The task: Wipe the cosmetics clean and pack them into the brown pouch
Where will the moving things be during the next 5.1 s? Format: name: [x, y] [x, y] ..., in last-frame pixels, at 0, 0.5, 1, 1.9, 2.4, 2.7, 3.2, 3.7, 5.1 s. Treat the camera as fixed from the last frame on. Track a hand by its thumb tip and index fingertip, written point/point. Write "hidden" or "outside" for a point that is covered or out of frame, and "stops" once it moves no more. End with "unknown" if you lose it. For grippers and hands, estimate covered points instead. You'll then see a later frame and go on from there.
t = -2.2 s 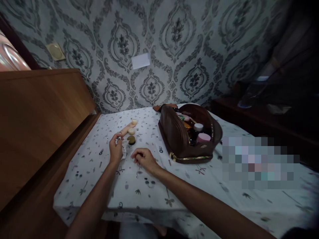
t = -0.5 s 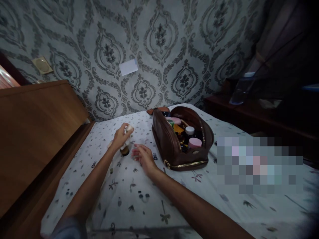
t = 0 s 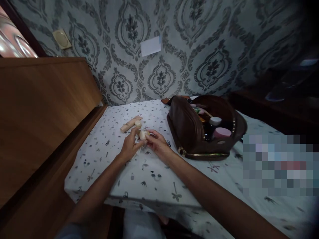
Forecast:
white wipe: [139, 141] [142, 144] [141, 155] [135, 151] [140, 157] [135, 155] [133, 150] [146, 147] [145, 149]
small cream jar with yellow lid: [143, 135] [142, 139] [143, 141] [137, 144] [141, 145] [137, 148] [138, 149] [144, 136] [145, 135]
left hand: [145, 138]/[141, 129] [144, 141]/[146, 134] [148, 146]/[144, 135] [133, 131]/[137, 135] [140, 136]/[143, 136] [134, 130]/[138, 133] [128, 128]/[133, 131] [146, 143]/[144, 129] [141, 134]/[144, 132]
right hand: [144, 135]/[145, 132] [139, 145]/[142, 138] [143, 133]/[142, 143] [136, 148]/[139, 141] [140, 148]/[138, 143] [137, 152]/[134, 143] [135, 154]/[136, 146] [143, 137]/[146, 134] [142, 140]/[147, 133]

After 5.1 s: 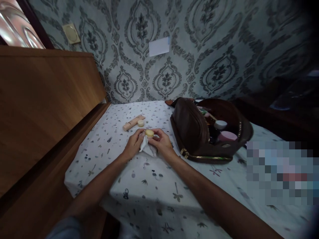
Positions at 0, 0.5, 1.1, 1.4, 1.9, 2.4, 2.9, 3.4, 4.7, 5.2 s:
white wipe: [148, 147] [147, 151] [145, 156] [162, 163] [177, 171] [184, 167] [183, 168] [179, 171] [180, 170] [153, 140]
small cream jar with yellow lid: [150, 133] [147, 134] [145, 138] [188, 136] [235, 118] [213, 128] hidden hidden hidden hidden
left hand: [145, 132]/[148, 131] [150, 140]/[148, 135] [149, 144]/[148, 139] [165, 146]/[165, 142] [179, 162]/[184, 164] [181, 162]/[194, 162] [184, 162]/[188, 163] [180, 164]/[186, 165] [184, 162]/[190, 165] [157, 135]/[158, 136]
right hand: [145, 138]/[150, 132] [145, 137]/[146, 133] [142, 143]/[142, 134] [184, 142]/[184, 127] [238, 122]/[225, 115] [217, 131]/[216, 132] [213, 135]/[205, 132] [209, 135]/[202, 130] [222, 130]/[218, 135] [239, 122]/[233, 129]

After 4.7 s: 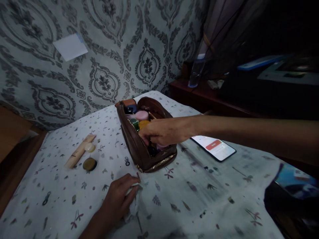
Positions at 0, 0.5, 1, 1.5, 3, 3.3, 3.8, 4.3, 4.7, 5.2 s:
white wipe: [134, 201] [98, 175] [92, 166] [94, 188] [88, 182] [98, 181] [102, 177] [87, 181] [93, 181] [102, 186]
small cream jar with yellow lid: [90, 147] [90, 147] [90, 147] [90, 147] [105, 156] [105, 159] [106, 163] [106, 167] [107, 155] [105, 160]
olive jar with black lid: [90, 165] [90, 165] [90, 163] [94, 176] hidden hidden hidden hidden hidden hidden
left hand: [136, 186]/[143, 185] [99, 167]/[105, 165] [96, 164]/[94, 164] [85, 166]/[91, 176] [73, 166]/[80, 158] [102, 178]/[103, 163] [108, 181]/[101, 161] [75, 173]/[83, 177] [86, 172]/[89, 165] [97, 174]/[97, 163]
right hand: [154, 137]/[150, 147] [153, 138]/[149, 151] [106, 176]/[102, 170] [93, 181]/[96, 171] [91, 173]/[102, 161] [96, 176]/[102, 168] [104, 167]/[109, 165] [88, 191]/[95, 176] [93, 175]/[100, 160] [91, 178]/[97, 168]

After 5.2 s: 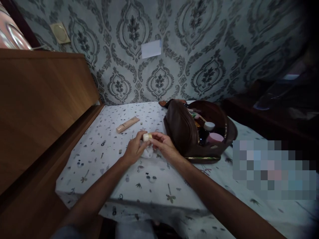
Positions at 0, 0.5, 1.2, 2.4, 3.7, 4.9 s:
white wipe: [148, 151] [148, 152] [151, 157] [153, 159] [156, 156] [145, 147]
small cream jar with yellow lid: [147, 137] [147, 139] [218, 116] hidden hidden [204, 137]
left hand: [148, 140]/[147, 135] [148, 142]/[146, 135] [149, 149]/[152, 141] [151, 151]/[154, 148] [158, 151]/[157, 148] [143, 139]/[143, 138]
right hand: [149, 139]/[148, 137] [150, 138]/[149, 139] [218, 121]/[214, 109] [209, 128]/[214, 126] [211, 132]/[206, 133] unknown

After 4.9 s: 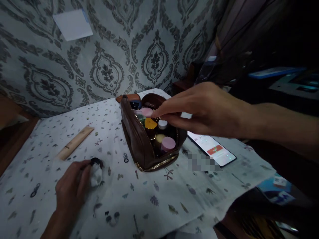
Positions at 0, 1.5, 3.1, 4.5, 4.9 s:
white wipe: [96, 175] [98, 175] [84, 179] [92, 179] [86, 195]
olive jar with black lid: [96, 163] [109, 172] [93, 181] [98, 171] [95, 178]
left hand: [90, 167]/[92, 162] [92, 165]/[96, 171] [88, 168]/[90, 159] [106, 178]/[99, 161] [83, 177]/[95, 179]

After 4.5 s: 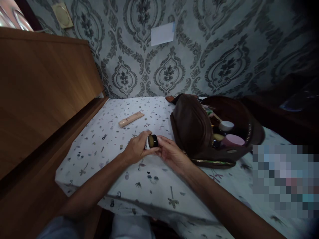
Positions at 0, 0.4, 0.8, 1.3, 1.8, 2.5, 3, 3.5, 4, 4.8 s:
white wipe: [147, 144] [145, 151] [143, 146] [148, 145] [142, 151] [149, 150] [150, 151] [149, 153] [152, 154] [152, 155]
olive jar with black lid: [153, 141] [151, 144] [150, 141] [156, 142] [149, 147] [239, 119] [218, 126] [215, 127] stops
left hand: [158, 148]/[153, 135] [150, 136]/[150, 145] [145, 129]/[149, 134] [148, 133]/[147, 138] [154, 138]/[151, 141] [162, 140]/[155, 145] [160, 141]/[155, 147] [159, 142]/[155, 148] [164, 144]/[156, 150] [163, 144]/[157, 151]
right hand: [157, 138]/[154, 140] [154, 142]/[153, 142] [151, 144]/[151, 137] [153, 146]/[153, 138] [152, 146]/[149, 141] [235, 123]/[231, 118] [215, 133]/[209, 127] [215, 133]/[207, 126] [217, 134]/[206, 127] [214, 132]/[207, 125]

